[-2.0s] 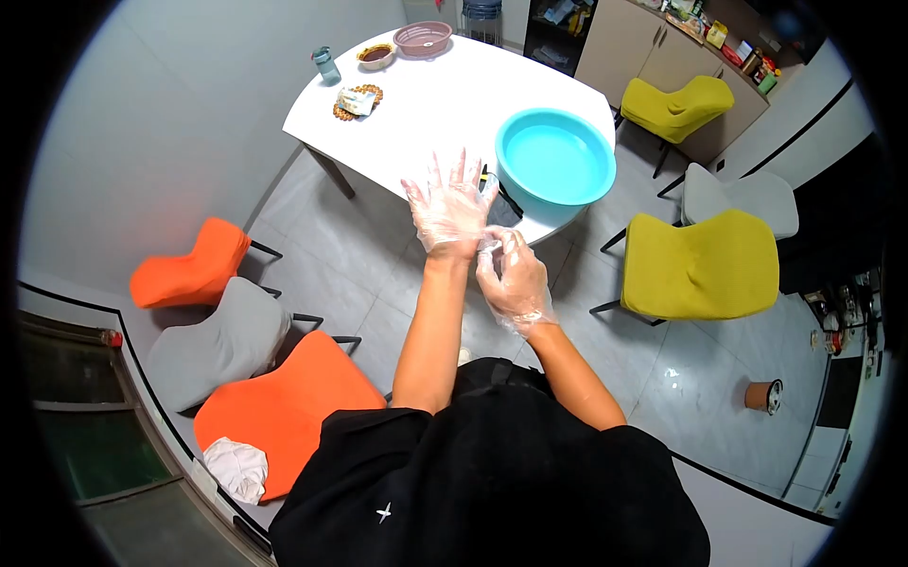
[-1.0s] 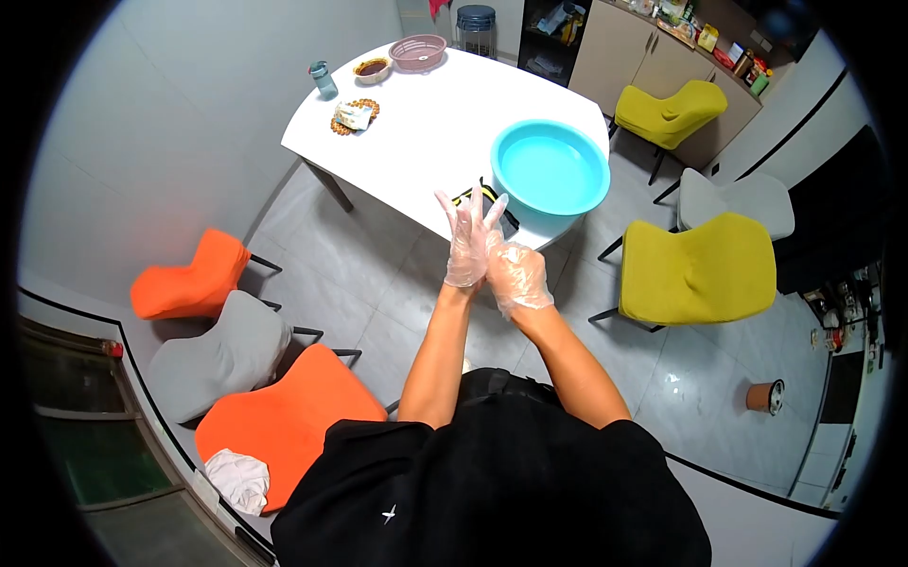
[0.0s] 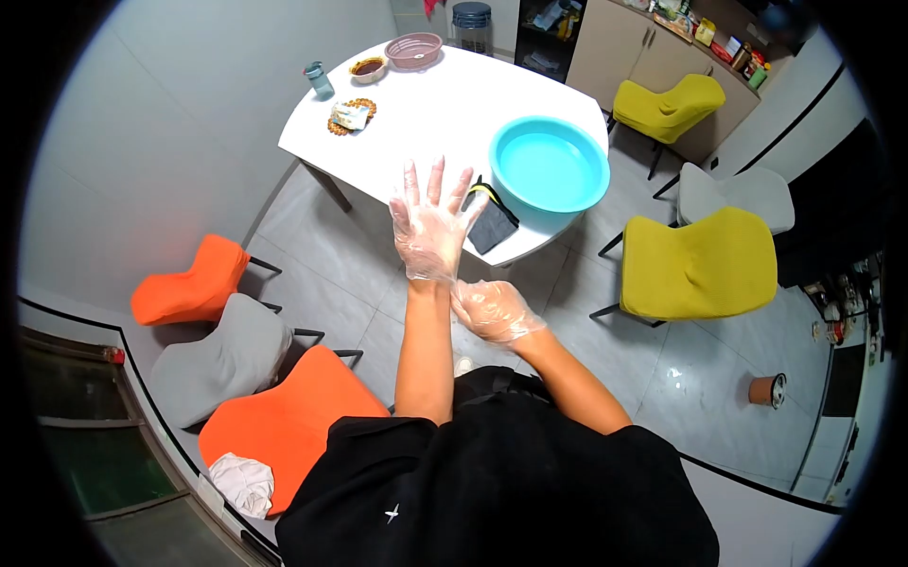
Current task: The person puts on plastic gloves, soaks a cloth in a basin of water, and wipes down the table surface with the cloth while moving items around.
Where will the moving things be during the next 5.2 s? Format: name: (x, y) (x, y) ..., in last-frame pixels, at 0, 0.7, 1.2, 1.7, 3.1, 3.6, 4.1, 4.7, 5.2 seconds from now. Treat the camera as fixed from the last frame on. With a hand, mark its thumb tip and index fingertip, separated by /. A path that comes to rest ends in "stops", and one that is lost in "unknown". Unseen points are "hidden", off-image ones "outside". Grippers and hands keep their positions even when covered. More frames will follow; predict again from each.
left hand: (391, 198)/(413, 161) (591, 325)/(583, 219) (451, 220)/(484, 160) (462, 230)/(510, 178) (452, 263)/(502, 182) (460, 259)/(540, 205) (435, 233)/(531, 204) (534, 254)/(592, 251) (549, 199)/(576, 192)
right hand: (456, 300)/(466, 297) (510, 283)/(507, 262) (579, 250)/(602, 209) (576, 244)/(568, 239) (557, 264)/(561, 251) (526, 283)/(542, 253) (587, 252)/(600, 239) (547, 317)/(559, 293) (521, 242)/(519, 211)

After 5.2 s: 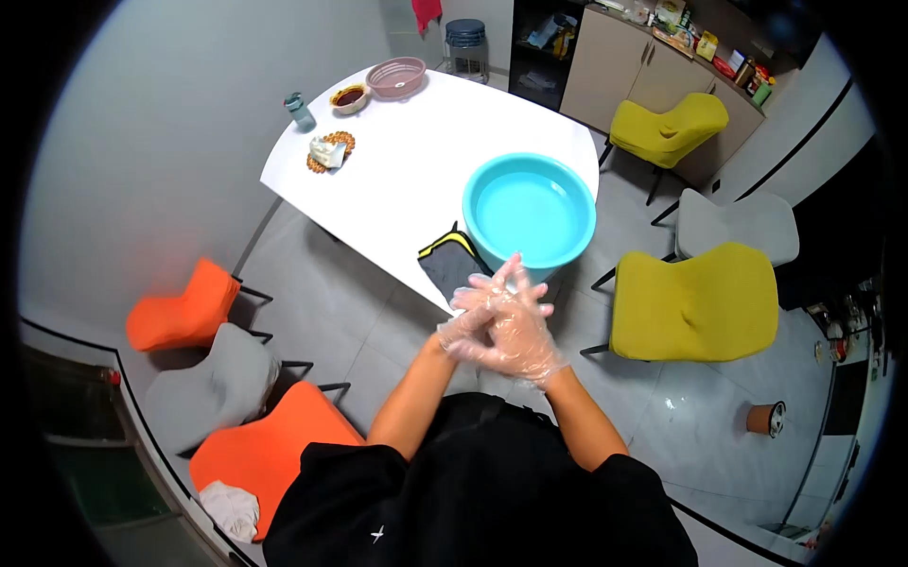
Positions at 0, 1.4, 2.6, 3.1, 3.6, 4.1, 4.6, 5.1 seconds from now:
gray cloth with yellow trim: (455, 265) (441, 246) (536, 212) (532, 216) (527, 231) (528, 220) (528, 224) (528, 214)
left hand: (489, 301)/(534, 275) (396, 195)/(400, 196) (531, 197)/(525, 199) (526, 237)/(536, 194) (519, 229)/(518, 228) (526, 228)/(520, 221) (518, 231)/(519, 219) (523, 216)/(521, 216)
right hand: (459, 344)/(462, 303) (452, 244)/(455, 239) (550, 214)/(550, 214) (528, 234)/(538, 204) (529, 234)/(530, 236) (527, 231)/(533, 227) (523, 239)/(536, 221) (525, 220)/(526, 220)

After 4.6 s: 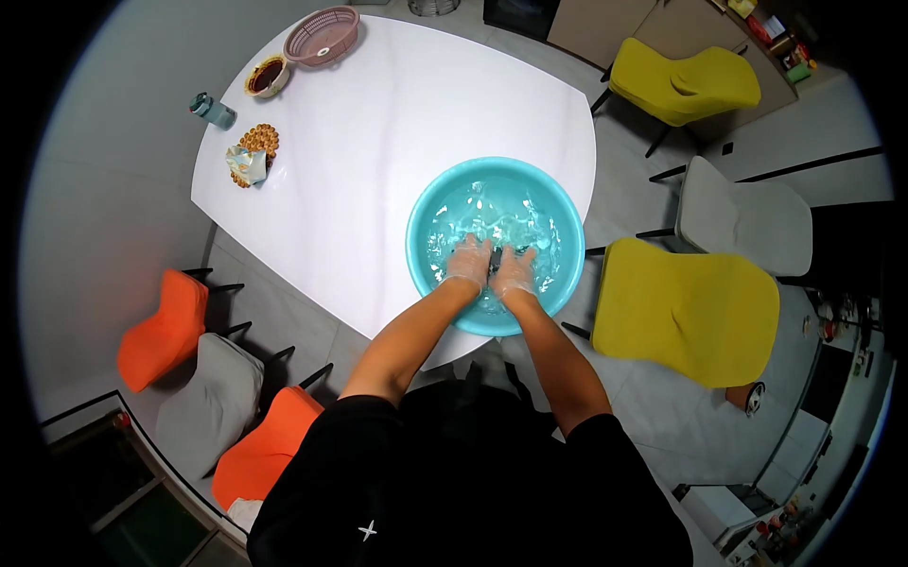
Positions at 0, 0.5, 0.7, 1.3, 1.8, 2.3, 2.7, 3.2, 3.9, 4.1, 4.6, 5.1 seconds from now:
gray cloth with yellow trim: (495, 259) (495, 246) (498, 240) (509, 262) (525, 284) (504, 264) (503, 279) (502, 279) (517, 297) (509, 281) (515, 254) (514, 247)
left hand: (482, 269)/(485, 248) (488, 252)/(486, 247) (489, 247)/(494, 239) (486, 248)/(497, 234) (528, 266)/(541, 255) (504, 261)/(506, 254) (507, 299)/(508, 288) (512, 298)/(515, 289) (522, 272)/(519, 262) (523, 266)/(528, 258) (500, 266)/(506, 269) (532, 281)/(531, 262)
right hand: (488, 278)/(508, 245) (492, 250)/(494, 245) (494, 251)/(492, 242) (530, 242)/(509, 237) (496, 287)/(493, 266) (513, 259)/(515, 253) (510, 254)/(509, 253) (526, 253)/(521, 243) (541, 260)/(476, 263) (507, 288)/(480, 281) (535, 259)/(525, 250) (506, 208)/(506, 212)

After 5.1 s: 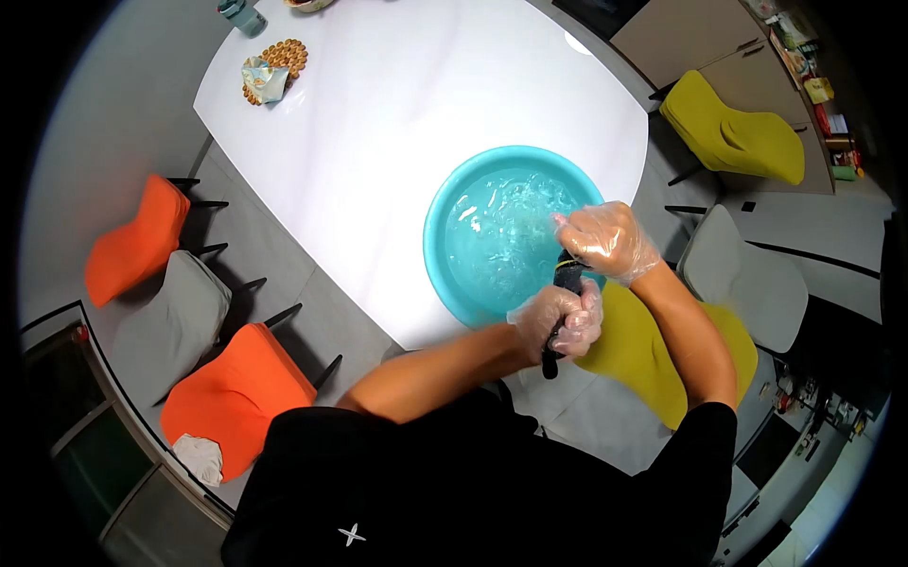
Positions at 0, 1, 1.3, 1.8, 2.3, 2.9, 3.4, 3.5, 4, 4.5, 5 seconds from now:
gray cloth with yellow trim: (569, 275) (531, 243) (546, 252) (558, 277) (552, 327) (329, 334) (389, 218) (396, 206) (410, 127) (387, 108) (237, 135)
left hand: (579, 320)/(584, 299) (552, 257)/(552, 257) (553, 241)/(554, 243) (547, 264)/(548, 251) (543, 313)/(556, 284) (252, 287)/(263, 273) (210, 232)/(216, 222) (205, 209)/(211, 200) (200, 122)/(206, 119) (208, 101)/(214, 99) (225, 108)/(230, 107)
right hand: (568, 225)/(570, 232) (552, 246)/(545, 219) (547, 283)/(568, 243) (547, 308)/(582, 277) (559, 331)/(555, 316) (323, 348)/(339, 324) (369, 227)/(415, 219) (374, 216)/(411, 198) (393, 127)/(427, 111) (375, 101)/(411, 93) (233, 143)/(239, 120)

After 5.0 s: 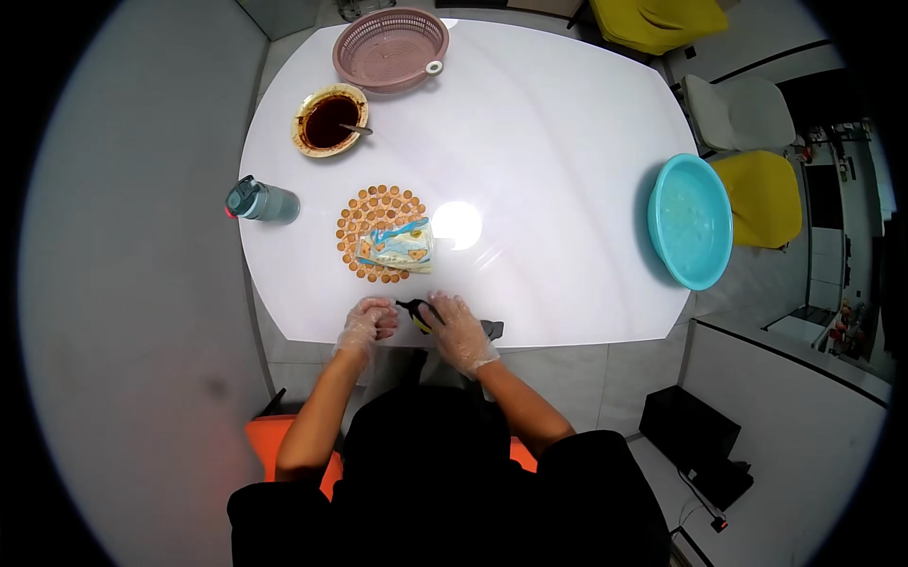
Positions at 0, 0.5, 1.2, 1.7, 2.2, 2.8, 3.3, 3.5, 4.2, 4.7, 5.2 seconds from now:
gray cloth with yellow trim: (441, 319) (596, 170) (491, 258) (641, 89) (490, 109) (480, 43) (513, 255) (575, 121) (530, 238) (432, 136) (461, 278)
round wooden trivet: (383, 234) (383, 234) (383, 234) (383, 234) (383, 234) (383, 234) (383, 234) (383, 234) (383, 230) (377, 233) (388, 273)
patterned tissue pack: (397, 247) (397, 247) (397, 247) (397, 247) (397, 247) (397, 247) (397, 247) (397, 247) (413, 279) (427, 285) (388, 229)
left hand: (384, 308)/(386, 302) (477, 291)/(479, 283) (481, 182)/(469, 145) (487, 186)/(452, 131) (485, 183)/(451, 135) (480, 181)/(452, 137) (478, 163)/(453, 132) (420, 123)/(400, 111) (397, 297)/(375, 230) (393, 291)/(406, 278) (356, 251)/(360, 236)
right hand: (442, 329)/(425, 305) (600, 180)/(603, 157) (504, 273)/(483, 262) (629, 85)/(643, 79) (506, 98)/(489, 91) (478, 56)/(468, 42) (532, 273)/(513, 266) (580, 141)/(573, 121) (534, 256)/(525, 244) (446, 145)/(428, 126) (475, 288)/(456, 280)

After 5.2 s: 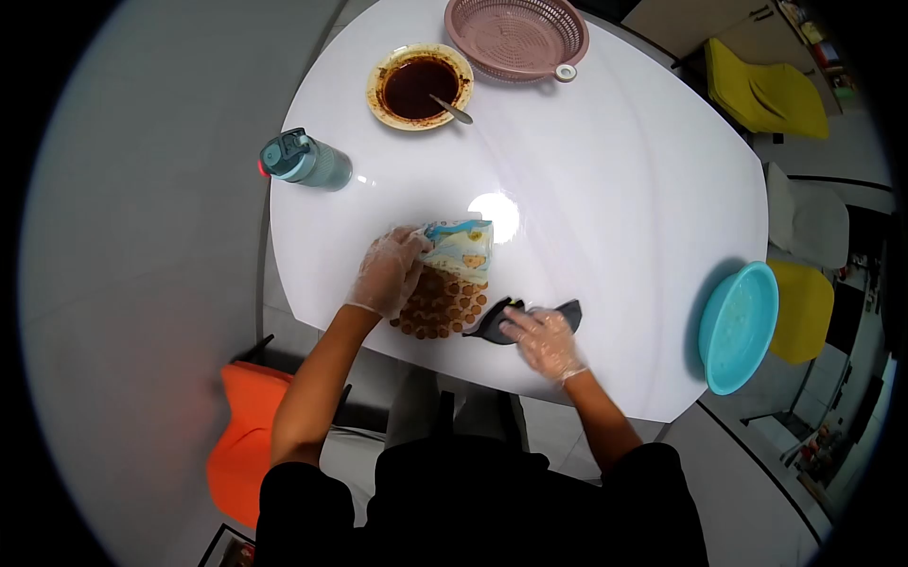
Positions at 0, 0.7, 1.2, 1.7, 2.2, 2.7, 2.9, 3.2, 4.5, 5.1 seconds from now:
gray cloth with yellow trim: (515, 323) (510, 312) (630, 341) (628, 364) (330, 254) (508, 314) (281, 255) (374, 291) (310, 184) (319, 156)
round wooden trivet: (438, 295) (404, 236) (624, 231) (616, 233) stops
patterned tissue pack: (457, 249) (428, 275) (634, 275) (631, 269) stops
teal water bottle: (306, 160) (306, 160) (306, 160) (306, 160) (311, 156) (250, 166) (219, 153) (249, 185) (447, 293) (447, 293)
left hand: (411, 263)/(422, 248) (428, 292)/(398, 259) (615, 291)/(622, 244) (397, 263)/(367, 230) (329, 184)/(306, 134) (273, 187)/(265, 158) (243, 172)/(229, 144) (273, 217)/(262, 178) (276, 151)/(280, 125) (267, 137)/(273, 118)
right hand: (526, 337)/(510, 324) (515, 326)/(504, 309) (620, 363)/(641, 339) (615, 368)/(638, 370) (332, 277)/(324, 249) (491, 318)/(517, 317) (284, 279)/(274, 254) (380, 319)/(373, 298) (312, 206)/(312, 174) (307, 177)/(324, 155)

